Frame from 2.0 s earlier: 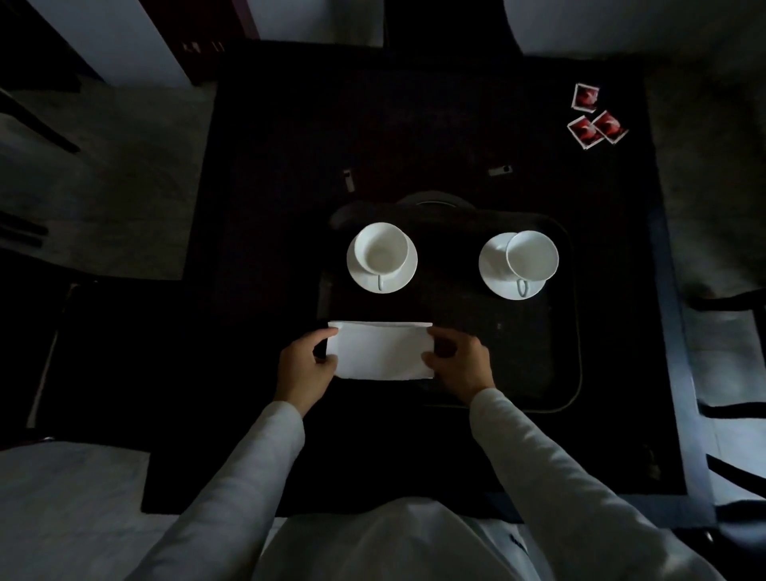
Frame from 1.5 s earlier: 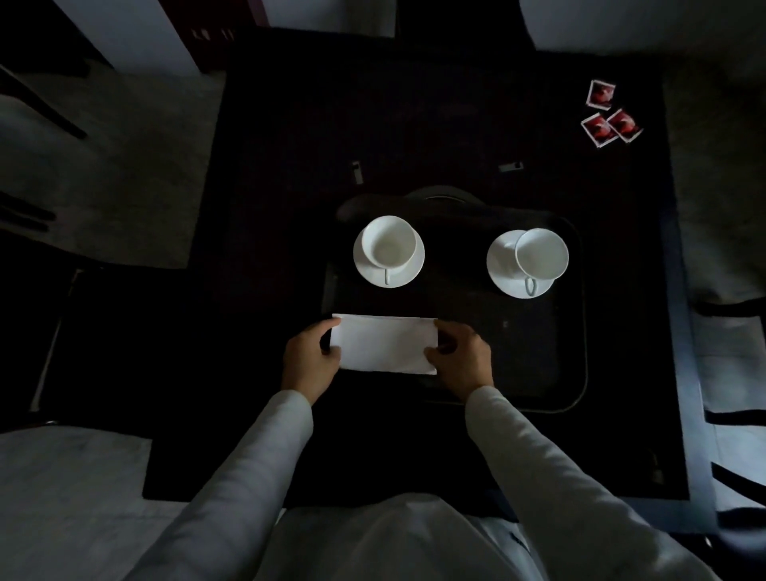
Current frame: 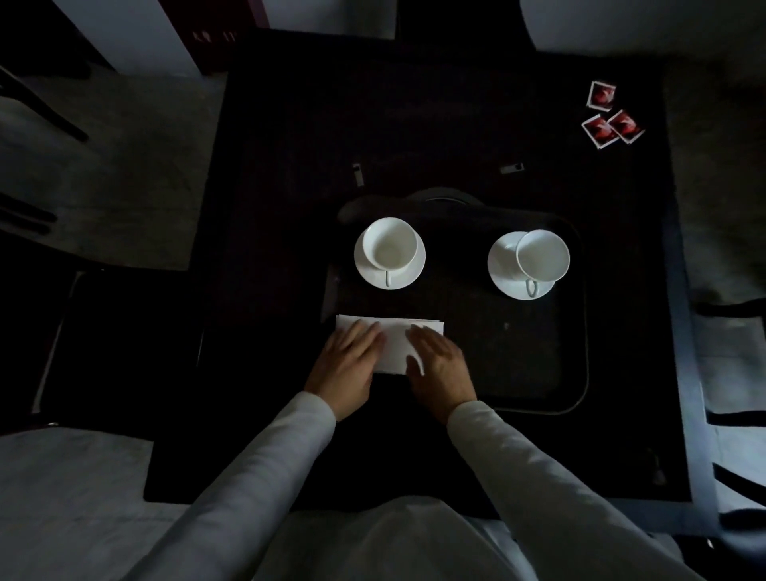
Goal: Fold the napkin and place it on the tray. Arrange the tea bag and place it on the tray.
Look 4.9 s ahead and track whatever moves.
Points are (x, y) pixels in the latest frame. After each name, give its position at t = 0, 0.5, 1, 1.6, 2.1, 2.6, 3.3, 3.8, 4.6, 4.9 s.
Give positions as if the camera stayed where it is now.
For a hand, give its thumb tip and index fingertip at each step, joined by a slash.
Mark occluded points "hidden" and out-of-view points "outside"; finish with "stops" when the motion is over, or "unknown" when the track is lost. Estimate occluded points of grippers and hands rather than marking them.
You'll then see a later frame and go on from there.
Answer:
red tea bag packet: (600, 131) (600, 131) (600, 131) (600, 131) (600, 131) (600, 131) (592, 156) (591, 133) stops
left hand: (370, 364)/(379, 337) (369, 375)/(373, 332) (411, 353)/(410, 310) (614, 233)/(598, 208) (621, 129)/(606, 129) (595, 127)/(581, 121) (605, 146)/(596, 142) (596, 121)/(593, 125) (594, 117)/(593, 120) (593, 111)/(596, 121)
right hand: (411, 362)/(411, 332) (416, 365)/(426, 325) (439, 345)/(456, 301) (638, 258)/(650, 219) (648, 157)/(654, 140) (596, 140)/(613, 136) (613, 138)/(615, 130) (630, 125)/(653, 117) (637, 123)/(639, 124) (644, 123)/(646, 113)

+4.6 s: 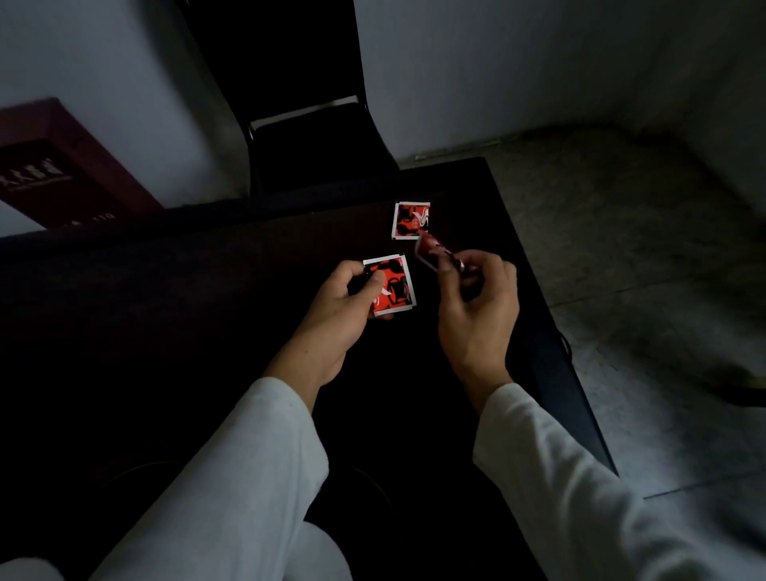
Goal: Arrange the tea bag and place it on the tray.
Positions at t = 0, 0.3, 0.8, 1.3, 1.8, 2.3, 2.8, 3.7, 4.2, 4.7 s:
red tea bag packet: (389, 285) (386, 287) (382, 329) hidden hidden hidden hidden hidden hidden hidden
red tea bag packet: (439, 253) (438, 269) (399, 305) (386, 296) (332, 269) (247, 348) hidden hidden hidden hidden
red tea bag packet: (412, 219) (412, 219) (412, 219) (411, 219) (408, 203) (350, 288) hidden hidden hidden outside
left hand: (380, 268)/(383, 269) (373, 261)/(386, 272) (405, 301)/(402, 296) (387, 306)/(393, 285) (323, 267)/(335, 257) (202, 362)/(232, 329) unknown
right hand: (448, 262)/(456, 262) (457, 262)/(459, 243) (405, 284)/(413, 273) (399, 217)/(440, 211) (409, 219)/(406, 211) (366, 270)/(333, 235) unknown

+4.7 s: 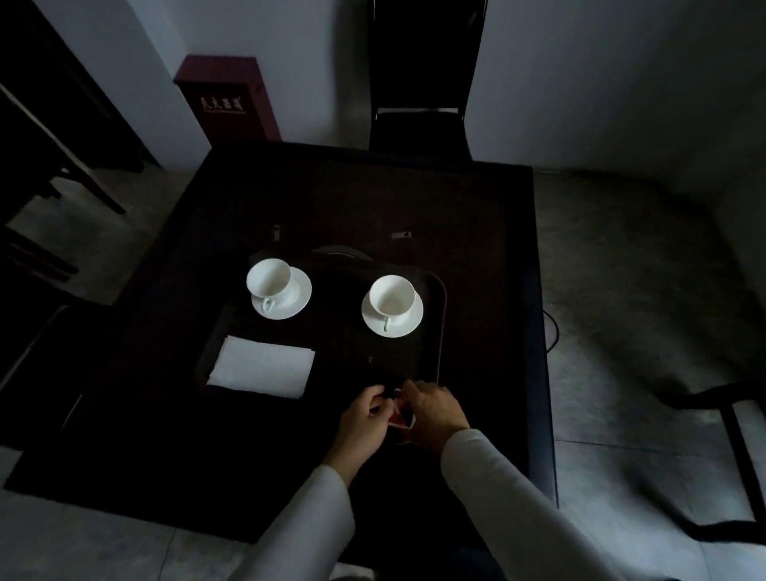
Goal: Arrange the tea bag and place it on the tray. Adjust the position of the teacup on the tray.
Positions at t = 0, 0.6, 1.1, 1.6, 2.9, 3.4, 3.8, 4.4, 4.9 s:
left hand: (390, 400)/(388, 388) (398, 401)/(397, 385) (391, 403)/(396, 386) (267, 328)/(276, 314) (233, 291)/(238, 282) (248, 287)/(252, 271) (246, 292)/(249, 273) (242, 284)/(243, 261) (229, 281)/(238, 274)
right hand: (389, 428)/(403, 394) (395, 427)/(402, 389) (399, 436)/(403, 392) (325, 306)/(323, 300) (288, 246)/(283, 251) (279, 272)/(285, 266) (272, 291)/(282, 276) (260, 292)/(277, 270) (269, 299)/(293, 282)

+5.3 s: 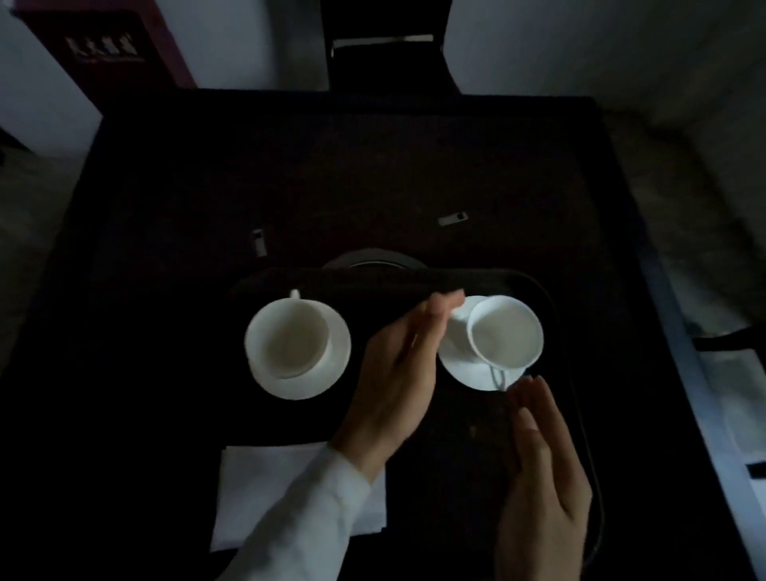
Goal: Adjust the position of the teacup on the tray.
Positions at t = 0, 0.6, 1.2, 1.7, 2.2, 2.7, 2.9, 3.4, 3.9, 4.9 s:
left hand: (437, 298)/(467, 292) (474, 272)/(499, 284) (478, 263)/(503, 276) (470, 289)/(478, 287) (461, 320)/(476, 302) (485, 347)/(472, 320) (486, 346)/(472, 319) (481, 346)/(467, 316) (436, 384)/(441, 367) (250, 531)/(251, 464)
right hand: (515, 417)/(529, 383) (546, 362)/(539, 322) (507, 389)/(529, 339) (545, 412)/(552, 361) (529, 401)/(551, 345) (544, 364)/(548, 320) (544, 358)/(548, 313) (543, 364)/(550, 315) (561, 400)/(565, 357) (337, 511)/(397, 428)

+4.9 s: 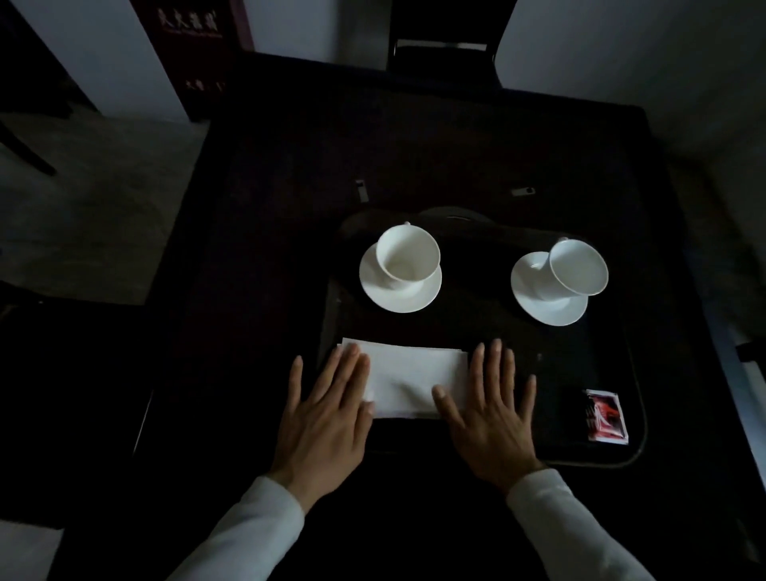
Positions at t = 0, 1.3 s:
left hand: (365, 403)/(361, 357) (549, 411)/(553, 398)
right hand: (442, 390)/(481, 342) (589, 432)/(591, 385)

